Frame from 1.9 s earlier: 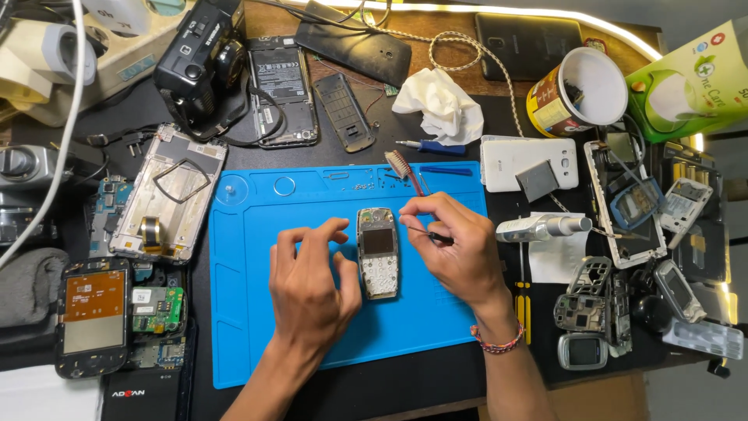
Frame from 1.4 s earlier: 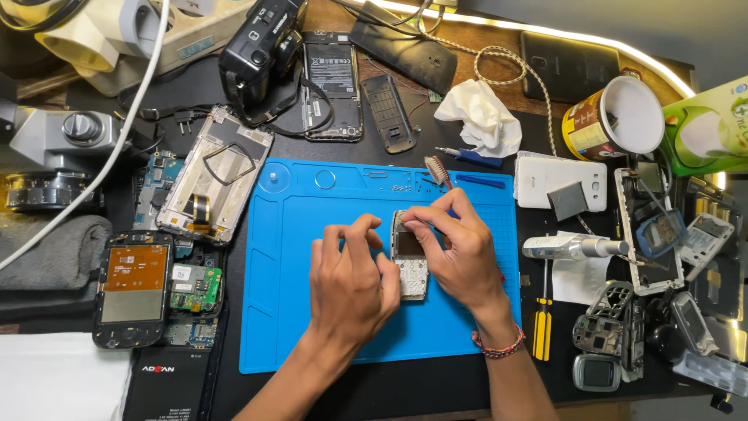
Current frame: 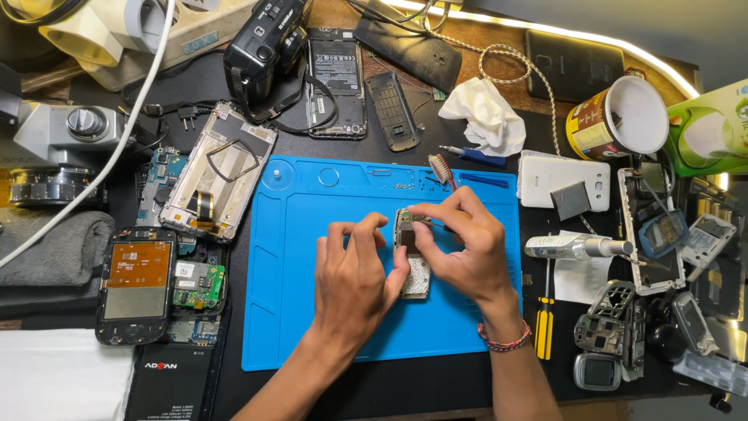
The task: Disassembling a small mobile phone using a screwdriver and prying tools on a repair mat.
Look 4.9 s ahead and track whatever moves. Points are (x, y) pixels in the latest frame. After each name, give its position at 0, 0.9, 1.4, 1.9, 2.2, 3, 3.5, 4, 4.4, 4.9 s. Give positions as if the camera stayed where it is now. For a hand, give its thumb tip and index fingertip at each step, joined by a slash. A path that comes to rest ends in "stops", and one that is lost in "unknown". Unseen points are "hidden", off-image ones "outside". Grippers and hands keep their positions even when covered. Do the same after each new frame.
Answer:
thin black precision screwdriver: (441, 225) (451, 211) (456, 214) (442, 219) (435, 222) hidden hidden hidden hidden hidden
right hand: (417, 221)/(411, 207) (444, 214)/(451, 204) (454, 206)/(444, 207) (433, 215)/(427, 217) (421, 220)/(420, 221) (416, 214)/(426, 229) (412, 212)/(424, 220) (404, 212)/(416, 220) (418, 209)/(424, 216) (406, 211)/(424, 220)

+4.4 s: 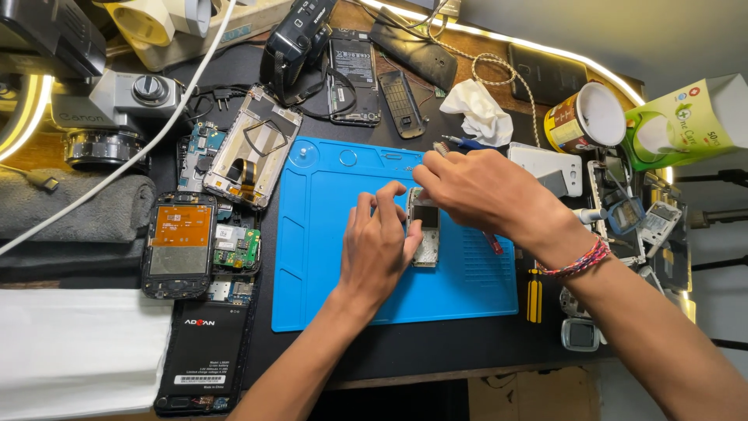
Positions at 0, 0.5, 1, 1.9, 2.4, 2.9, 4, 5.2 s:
thin black precision screwdriver: hidden hidden hidden hidden hidden hidden (475, 251) (468, 279)
left hand: (411, 223)/(404, 190) (411, 224)/(404, 191) (411, 223)/(406, 192) (411, 222)/(406, 192) (411, 222)/(407, 194) (419, 223)/(410, 218) (432, 239)/(412, 228) (431, 241)/(413, 230)
right hand: (437, 179)/(443, 184) (427, 181)/(442, 188) (427, 182)/(438, 191) (429, 187)/(443, 187) (427, 188)/(447, 192) (427, 188)/(447, 193) (482, 250)/(489, 253) (464, 265)/(483, 284)

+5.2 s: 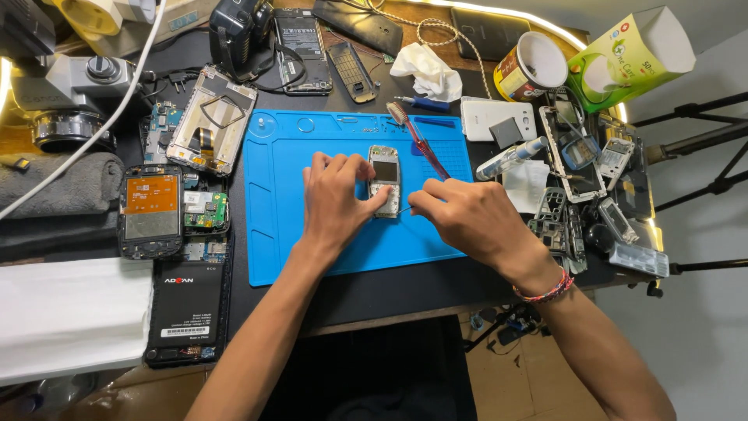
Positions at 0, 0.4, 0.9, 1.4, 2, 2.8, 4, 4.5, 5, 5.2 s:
right hand: (412, 197)/(431, 212) (411, 198)/(430, 211) (408, 201)/(429, 213) (411, 203)/(420, 206) (407, 203)/(417, 203) (397, 199)/(412, 200) (406, 202)/(417, 202) (421, 209)/(411, 212) stops

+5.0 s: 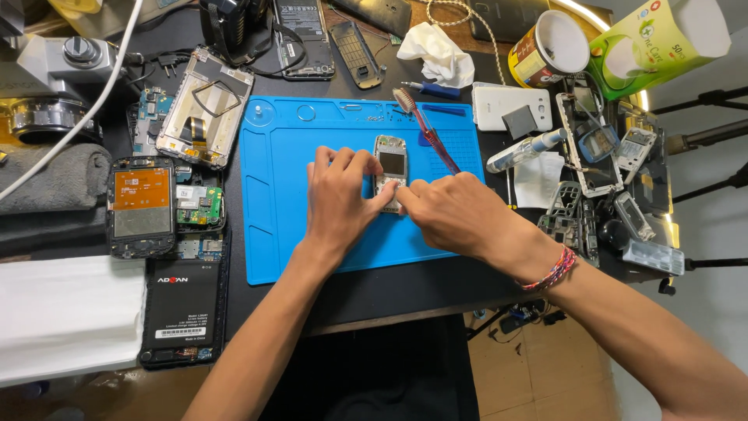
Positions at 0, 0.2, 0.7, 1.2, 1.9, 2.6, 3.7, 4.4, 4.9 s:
right hand: (429, 200)/(425, 211) (427, 199)/(420, 211) (407, 194)/(417, 196) (399, 196)/(401, 203) (391, 201)/(396, 206) (375, 196)/(390, 192) (376, 196)/(395, 195) (384, 192)/(384, 189) (388, 194)/(379, 191)

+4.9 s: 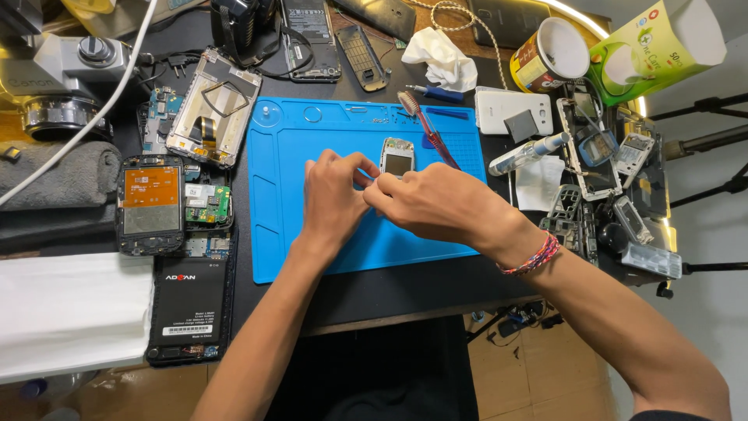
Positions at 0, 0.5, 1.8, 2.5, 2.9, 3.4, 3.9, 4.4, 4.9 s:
left hand: (389, 185)/(374, 181) (389, 181)/(376, 177) (376, 188)/(380, 145) (377, 185)/(380, 145) (377, 186)/(382, 146) (374, 188)/(382, 148) (366, 190)/(381, 147) (377, 186)/(384, 146) (379, 184)/(386, 146)
right hand: (394, 195)/(385, 192) (390, 195)/(397, 190) (405, 203)/(405, 206) (405, 200)/(401, 204) (395, 205)/(401, 202) (404, 204)/(389, 201) (396, 199)/(398, 205) (409, 204)/(411, 209) (413, 217)/(406, 219)

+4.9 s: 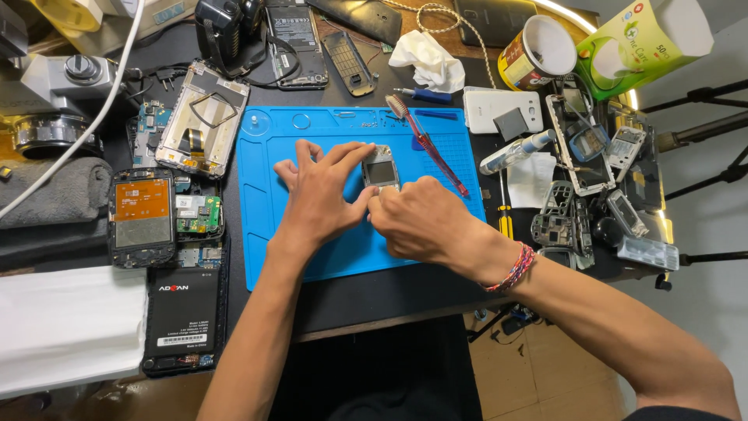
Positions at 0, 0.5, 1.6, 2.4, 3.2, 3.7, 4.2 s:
thin black precision screwdriver: hidden (431, 157) (411, 148) (394, 146) hidden hidden hidden
right hand: (402, 219)/(395, 222) (428, 156)/(429, 159) (411, 137)/(421, 151) (395, 136)/(417, 134) (394, 136)/(411, 130) (386, 137)/(400, 126) (395, 137)/(407, 130)

